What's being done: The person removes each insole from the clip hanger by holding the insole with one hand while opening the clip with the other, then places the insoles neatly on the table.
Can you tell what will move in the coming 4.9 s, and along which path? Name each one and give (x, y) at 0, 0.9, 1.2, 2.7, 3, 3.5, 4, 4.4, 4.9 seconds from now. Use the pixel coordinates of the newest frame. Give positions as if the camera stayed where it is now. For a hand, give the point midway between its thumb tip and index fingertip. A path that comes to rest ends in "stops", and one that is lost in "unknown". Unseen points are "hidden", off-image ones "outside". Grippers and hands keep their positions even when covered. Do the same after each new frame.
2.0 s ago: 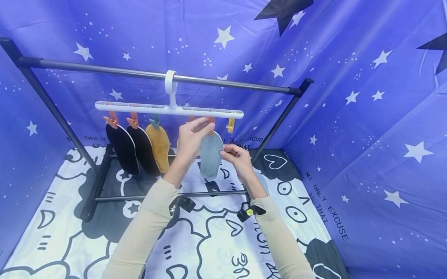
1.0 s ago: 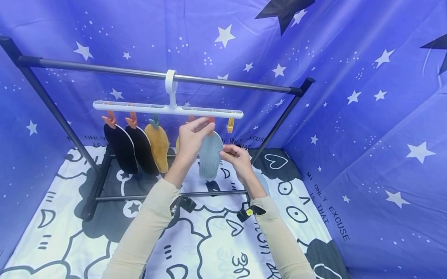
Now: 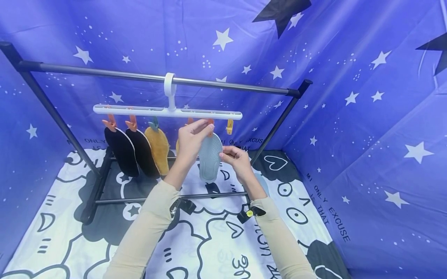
gray-blue insole: (210, 158) (210, 158) (210, 158) (213, 159) (215, 159) (224, 159) (234, 156) (240, 155) (248, 154)
right hand: (225, 153) (225, 152) (226, 153) (228, 153) (230, 154) (240, 153) (250, 150) (256, 149) (266, 147)

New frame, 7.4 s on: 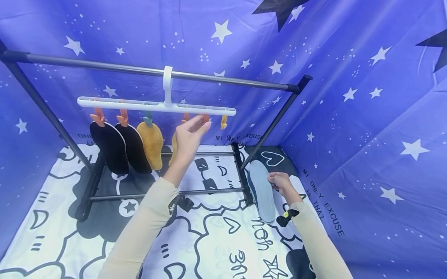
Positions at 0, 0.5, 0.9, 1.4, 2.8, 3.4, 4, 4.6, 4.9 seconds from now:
white clip hanger: (163, 106) (164, 107) (164, 106) (164, 107) (166, 107) (168, 107) (170, 106) stops

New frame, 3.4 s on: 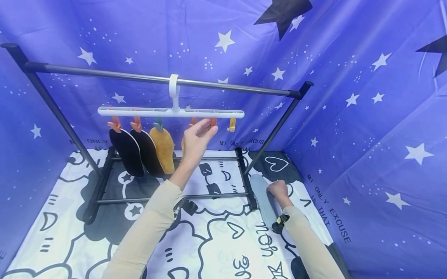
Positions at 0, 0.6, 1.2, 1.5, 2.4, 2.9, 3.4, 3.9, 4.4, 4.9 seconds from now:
yellow insole: (183, 147) (183, 147) (183, 147) (183, 147) (183, 147) (183, 147) (183, 147) (183, 147) (196, 154) (195, 157)
left hand: (221, 123) (221, 123) (220, 124) (217, 123) (193, 120) (196, 122) (200, 122) stops
right hand: (279, 190) (278, 191) (276, 191) (277, 191) (265, 162) (245, 147) (227, 145) (220, 145) (215, 145) (212, 148)

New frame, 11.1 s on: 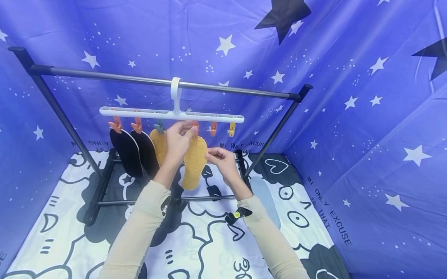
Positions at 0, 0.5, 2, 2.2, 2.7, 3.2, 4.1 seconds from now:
yellow insole: (195, 163) (195, 163) (198, 166) (199, 167) (202, 166) (203, 165) (209, 164)
right hand: (211, 154) (211, 153) (214, 157) (215, 157) (218, 157) (220, 156) (225, 155)

